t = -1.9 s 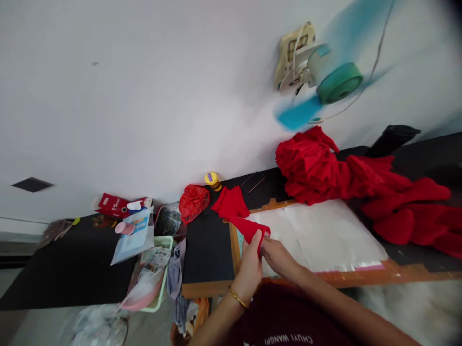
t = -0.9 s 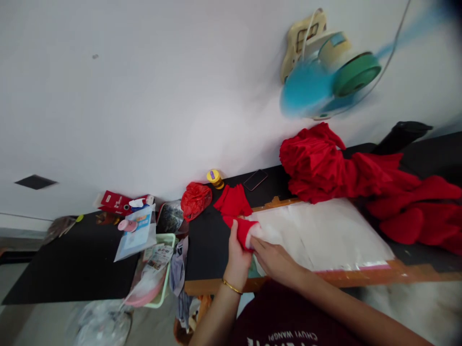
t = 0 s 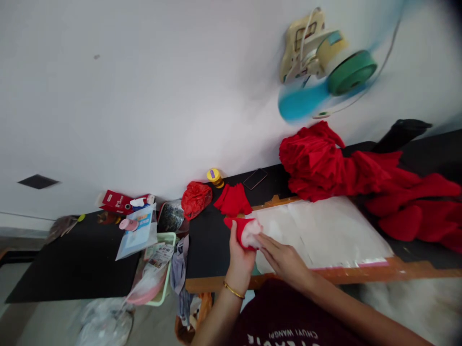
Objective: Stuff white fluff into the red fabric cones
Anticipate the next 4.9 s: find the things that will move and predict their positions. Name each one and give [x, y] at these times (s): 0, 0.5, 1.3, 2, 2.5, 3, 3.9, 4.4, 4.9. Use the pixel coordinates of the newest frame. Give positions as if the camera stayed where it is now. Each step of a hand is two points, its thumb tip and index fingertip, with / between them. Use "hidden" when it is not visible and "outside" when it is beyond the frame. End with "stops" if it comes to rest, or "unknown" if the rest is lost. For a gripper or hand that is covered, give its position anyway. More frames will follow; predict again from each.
red fabric cone: [242, 230] [249, 233] [248, 231] [255, 237] [250, 238] [247, 240] [254, 236] [255, 235] [256, 240]
left hand: [237, 221]/[246, 220] [253, 227]/[256, 227] [247, 225]/[254, 227] [263, 237]/[263, 233] [244, 229]/[239, 213] [245, 227]/[239, 219] [261, 232]/[252, 223] [266, 235]/[259, 227] [245, 227]/[250, 224]
right hand: [265, 250]/[254, 239] [266, 252]/[257, 251] [264, 249]/[253, 245] [266, 260]/[260, 260] [262, 256]/[251, 253] [262, 259]/[251, 257] unknown

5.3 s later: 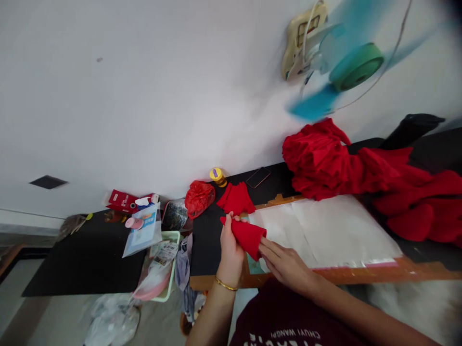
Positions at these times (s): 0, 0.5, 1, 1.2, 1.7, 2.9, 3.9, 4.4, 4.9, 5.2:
red fabric cone: [247, 235] [259, 242] [256, 245] [259, 245] [260, 250] [248, 236] [252, 236] stops
left hand: [234, 215]/[236, 215] [258, 227]/[253, 224] [247, 225]/[251, 229] [262, 234]/[255, 230] [269, 242]/[267, 240] [242, 226]/[246, 225] [247, 228]/[253, 228] [251, 228]/[257, 226] [243, 228]/[252, 227] [245, 230]/[254, 227]
right hand: [268, 255]/[254, 249] [264, 253]/[251, 241] [264, 263]/[253, 257] [261, 256]/[245, 240] [264, 267]/[248, 253] [262, 240]/[256, 238] [260, 244]/[254, 242] [266, 244]/[262, 246] [264, 240]/[261, 235] [263, 244]/[258, 242]

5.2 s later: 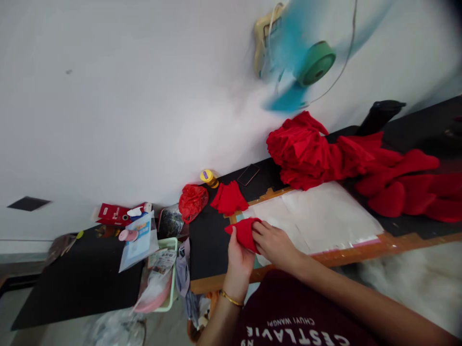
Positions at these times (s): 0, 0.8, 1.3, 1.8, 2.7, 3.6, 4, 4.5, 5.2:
red fabric cone: [245, 233] [248, 227] [248, 228] [249, 230] [258, 228] [260, 230] [262, 225] [255, 224] [271, 233]
left hand: [237, 227]/[244, 223] [241, 224]/[249, 222] [246, 229]/[241, 225] [250, 234]/[245, 227] [257, 234]/[248, 221] [256, 236]/[248, 221] [257, 243]/[258, 237] [262, 228]/[255, 221] [267, 224]/[271, 223]
right hand: [254, 239]/[250, 237] [260, 226]/[258, 228] [261, 225]/[258, 225] [260, 227]/[258, 230] [268, 229]/[263, 219] [271, 235]/[265, 220] [273, 230]/[275, 226] [274, 235]/[270, 225] [279, 237]/[273, 222]

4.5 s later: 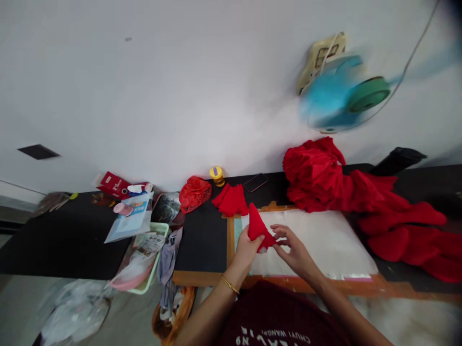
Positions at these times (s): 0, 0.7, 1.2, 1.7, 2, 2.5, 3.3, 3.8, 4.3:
red fabric cone: [259, 229] [273, 241] [274, 240] [274, 236] [275, 238] [272, 238] [282, 243] hidden hidden
left hand: [267, 234]/[259, 226] [272, 232]/[275, 233] [278, 239]/[275, 235] [275, 232]/[277, 232] [280, 236]/[279, 234] [277, 238]/[275, 235] [286, 259]/[279, 243] [299, 266]/[287, 252] [274, 254]/[267, 251]
right hand: [277, 244]/[274, 234] [280, 248]/[277, 231] [290, 249]/[282, 238] [287, 242]/[286, 247] [285, 245]/[281, 244] [285, 244]/[282, 245] [283, 248]/[284, 248] unknown

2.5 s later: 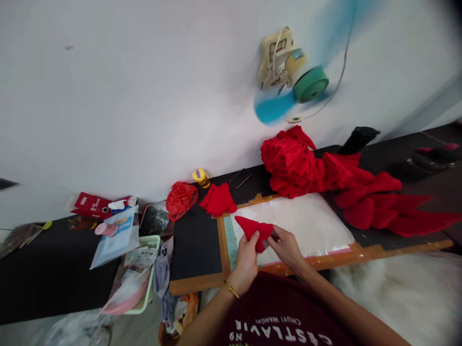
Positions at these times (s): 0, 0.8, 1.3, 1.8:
red fabric cone: [256, 232] [267, 234] hidden hidden
left hand: [259, 231]/[258, 228] [272, 249]/[265, 235] [284, 253]/[274, 241] [263, 246]/[257, 245]

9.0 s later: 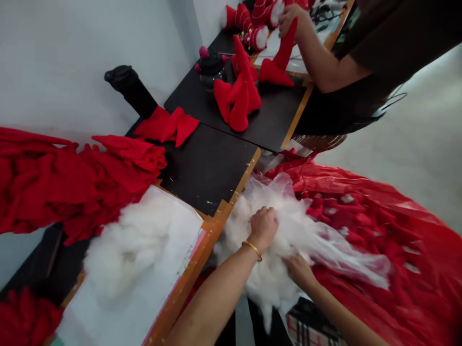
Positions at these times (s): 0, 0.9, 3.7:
clump of white fluff: [269, 250] [268, 240] [163, 216]
left hand: [274, 218]/[275, 212] [262, 234]/[249, 218] [162, 241]/[160, 243]
right hand: [292, 266]/[278, 261] [296, 257]/[289, 242] [182, 228]/[182, 229]

